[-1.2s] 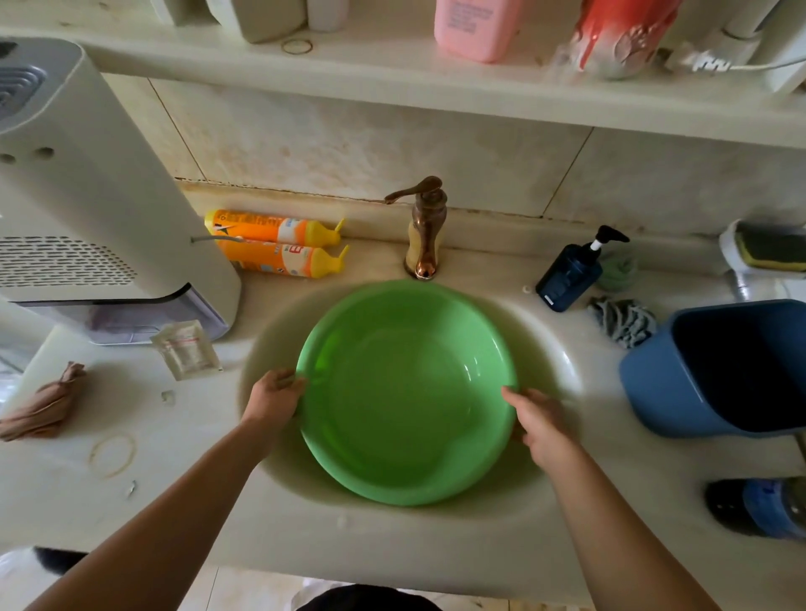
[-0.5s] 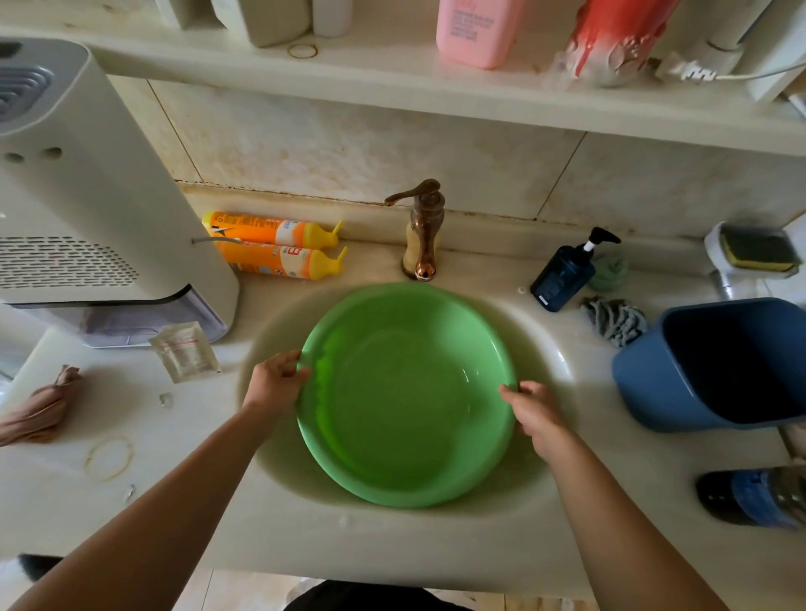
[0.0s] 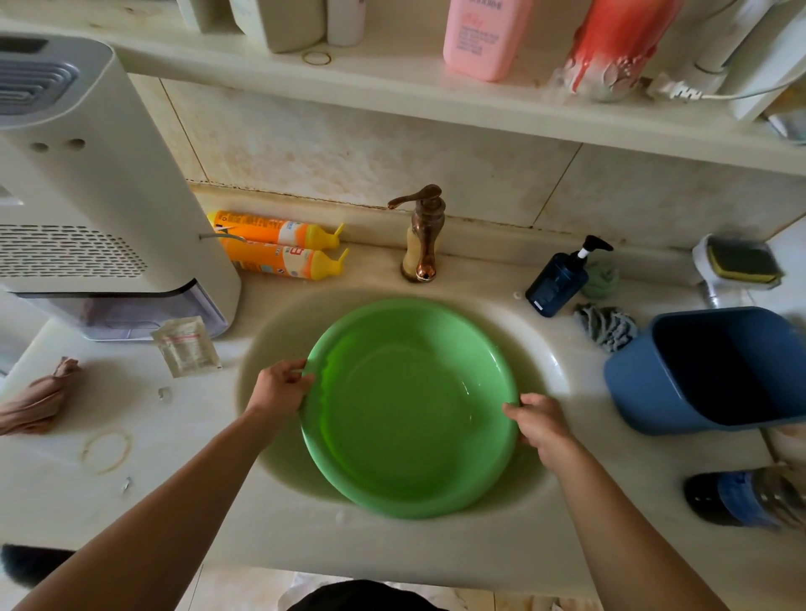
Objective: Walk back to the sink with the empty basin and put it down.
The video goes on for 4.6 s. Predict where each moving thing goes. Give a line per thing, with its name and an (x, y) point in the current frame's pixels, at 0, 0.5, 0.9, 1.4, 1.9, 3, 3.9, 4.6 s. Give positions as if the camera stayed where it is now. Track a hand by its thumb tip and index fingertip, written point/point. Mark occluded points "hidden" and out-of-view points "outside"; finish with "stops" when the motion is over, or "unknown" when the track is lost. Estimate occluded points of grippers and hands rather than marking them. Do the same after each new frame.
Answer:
left hand: (311, 379)/(307, 364) (309, 371)/(305, 356) (309, 373)/(304, 357) (308, 376)/(303, 360) (307, 375)/(305, 361) (308, 377)/(310, 373) (309, 370)/(314, 372) (308, 373)/(307, 381)
right hand: (501, 407)/(506, 404) (501, 409)/(510, 396) (502, 404)/(511, 395) (502, 397)/(517, 376) (503, 401)/(516, 379) (490, 396)/(513, 380) (496, 384)/(512, 372) (494, 389)/(515, 376)

